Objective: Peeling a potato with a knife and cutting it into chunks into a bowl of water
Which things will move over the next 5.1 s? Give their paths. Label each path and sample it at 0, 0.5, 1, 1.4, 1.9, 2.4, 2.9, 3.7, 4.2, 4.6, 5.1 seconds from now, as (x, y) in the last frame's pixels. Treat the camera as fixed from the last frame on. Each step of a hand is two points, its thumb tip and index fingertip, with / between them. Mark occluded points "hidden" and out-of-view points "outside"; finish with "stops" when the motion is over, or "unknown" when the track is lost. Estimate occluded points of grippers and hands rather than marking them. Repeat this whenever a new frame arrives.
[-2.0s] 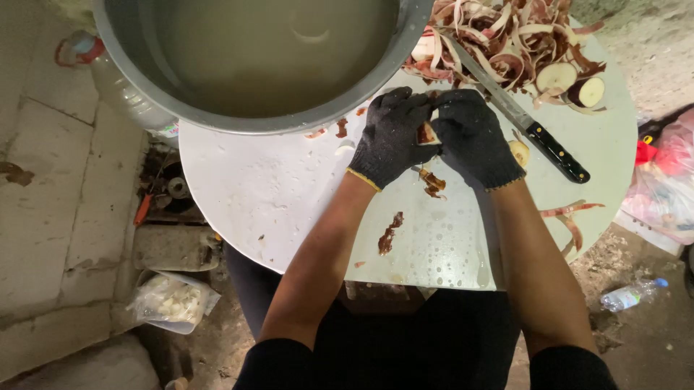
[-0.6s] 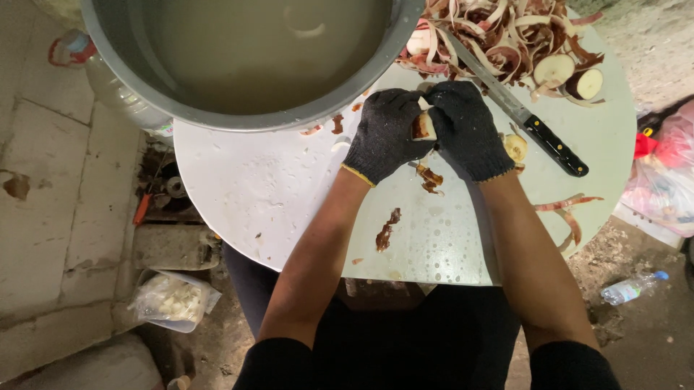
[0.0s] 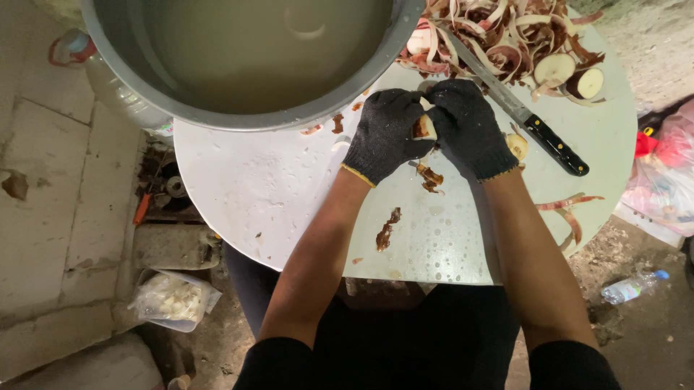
tapered white tuber piece: (425, 125) (426, 123) (426, 122) (426, 124) (426, 125) (427, 126) (428, 127) (428, 103) (436, 107) (429, 111) (429, 110)
left hand: (435, 142)/(422, 113) (440, 143)/(427, 107) (442, 143)/(429, 108) (444, 144)/(431, 105) (440, 144)/(429, 106) (440, 146)/(428, 108) (442, 151)/(432, 110) (431, 131)/(418, 97) (440, 126)/(436, 99) (435, 117)/(437, 95) (429, 115)/(428, 99)
right hand: (428, 106)/(431, 93) (428, 105)/(433, 91) (429, 102)/(434, 85) (432, 100)/(436, 82) (433, 95)/(443, 74) (428, 98)/(431, 91) (435, 94)/(436, 81) (460, 83)/(461, 72) (442, 99)/(449, 84) (412, 114)/(417, 103) (432, 110)/(415, 98)

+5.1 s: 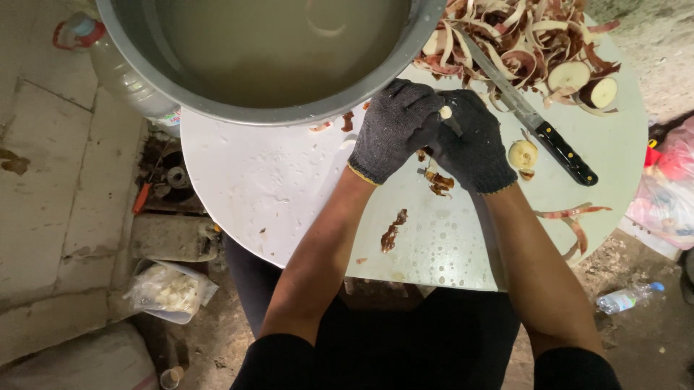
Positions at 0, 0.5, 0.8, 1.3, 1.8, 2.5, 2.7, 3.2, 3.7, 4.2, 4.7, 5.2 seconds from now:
tapered white tuber piece: (444, 114) (440, 114) (444, 113) (440, 113) (445, 121) (425, 119) (427, 117) (423, 115) (421, 117) (425, 121) stops
left hand: (444, 119)/(443, 103) (434, 113)/(437, 102) (438, 113)/(439, 100) (430, 102)/(431, 93) (454, 129)/(455, 111) (438, 137)/(438, 97) (423, 123)/(431, 98) (418, 119)/(430, 97) (424, 134)/(438, 96) (429, 147)/(439, 101) (428, 144)/(432, 89) (423, 137)/(436, 93)
right hand: (446, 114)/(430, 100) (412, 125)/(421, 119) (419, 129)/(429, 117) (429, 119)/(439, 109) (438, 120)/(444, 116) (420, 137)/(423, 124) (411, 143)/(427, 109) (421, 124)/(423, 121) (436, 120)/(429, 119) (439, 120)/(433, 126) (432, 127)/(429, 120) (431, 126)/(434, 129)

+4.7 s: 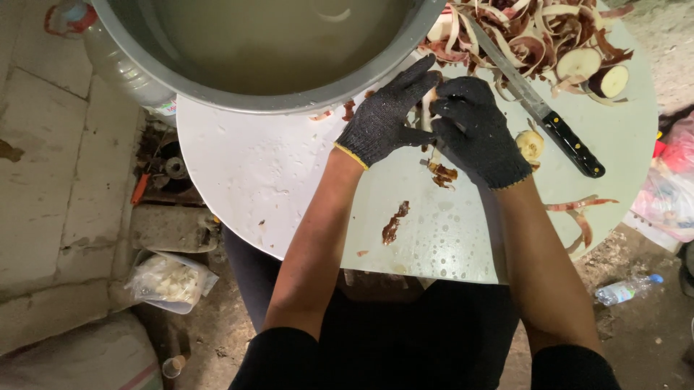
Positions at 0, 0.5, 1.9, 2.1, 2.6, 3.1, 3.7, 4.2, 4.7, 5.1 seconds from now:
left hand: (432, 134)/(438, 76) (428, 127)/(442, 80) (436, 139)/(449, 81) (435, 136)/(447, 86) (441, 136)/(446, 81) (427, 115)/(439, 103) (428, 123)/(447, 81) (427, 138)/(444, 86) (429, 105)/(441, 97) (427, 142)/(444, 89)
right hand: (437, 116)/(434, 108) (436, 114)/(439, 118) (453, 106)/(443, 104) (451, 108)/(444, 104) (451, 107)/(444, 117) (457, 105)/(448, 98) (453, 105)/(447, 106) (451, 104)/(444, 104) (450, 109)/(439, 108) (451, 104)/(445, 103)

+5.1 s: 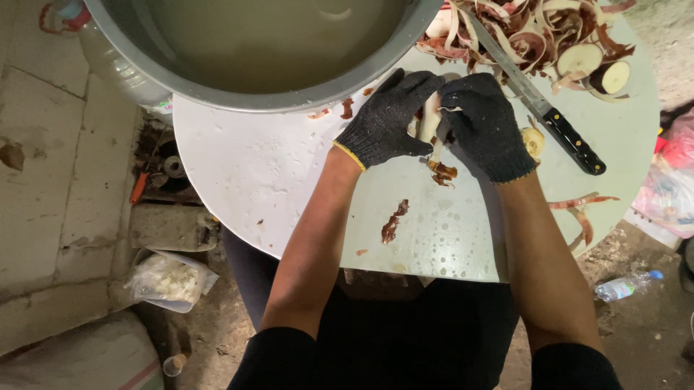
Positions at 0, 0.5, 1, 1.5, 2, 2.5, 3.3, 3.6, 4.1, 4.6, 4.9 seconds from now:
left hand: (426, 141)/(443, 87) (426, 135)/(434, 108) (438, 131)/(448, 87) (433, 143)/(446, 75) (435, 138)/(448, 83) (439, 139)/(448, 80) (430, 150)/(442, 84) (430, 152)/(440, 84) (432, 152)/(442, 85) (427, 146)/(439, 82) (428, 137)/(437, 79)
right hand: (450, 102)/(443, 102) (440, 109)/(444, 102) (449, 116)/(443, 94) (444, 122)/(455, 86) (451, 99)/(451, 92) (444, 118)/(452, 87) (444, 117)/(449, 90) (451, 102)/(448, 89) (455, 110)/(452, 87) (452, 101)/(445, 90) (447, 107)/(442, 81)

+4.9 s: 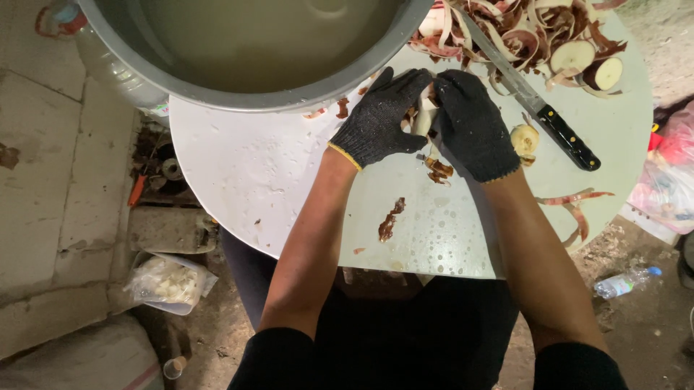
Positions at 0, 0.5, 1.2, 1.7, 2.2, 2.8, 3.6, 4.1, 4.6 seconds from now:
tapered white tuber piece: (425, 112) (426, 112) (433, 110) (438, 96) (441, 88) (436, 93) (431, 96) stops
left hand: (423, 135)/(431, 77) (424, 142)/(431, 82) (442, 143)/(443, 71) (437, 121)/(447, 62) (457, 104)/(446, 61) (451, 105)/(447, 71) (443, 102)/(442, 72) stops
right hand: (442, 104)/(435, 79) (451, 96)/(439, 78) (448, 91)/(443, 82) (444, 107)/(448, 81) (456, 87)/(457, 79) (465, 86)/(451, 83) (452, 95)/(446, 81) (458, 89)/(445, 87) (458, 86)/(446, 85)

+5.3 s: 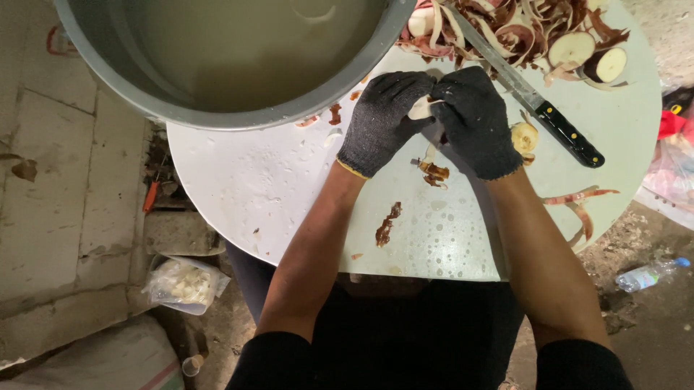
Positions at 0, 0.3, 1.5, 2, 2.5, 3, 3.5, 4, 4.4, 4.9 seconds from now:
tapered white tuber piece: (422, 107) (423, 108) (424, 102) (418, 83) (428, 91) (474, 53) outside outside outside (264, 24)
left hand: (436, 112)/(433, 82) (435, 110)/(433, 84) (430, 108)/(428, 84) (414, 101)/(403, 74) (421, 98)/(419, 81) (395, 97)/(390, 59) (428, 111)/(429, 80) outside outside (270, 49)/(259, 10)
right hand: (438, 95)/(433, 96) (441, 92)/(434, 99) (446, 83)/(440, 83) (465, 81)/(478, 52) (436, 99)/(461, 54) (487, 64)/(499, 53) outside outside outside (262, 23)/(253, 7)

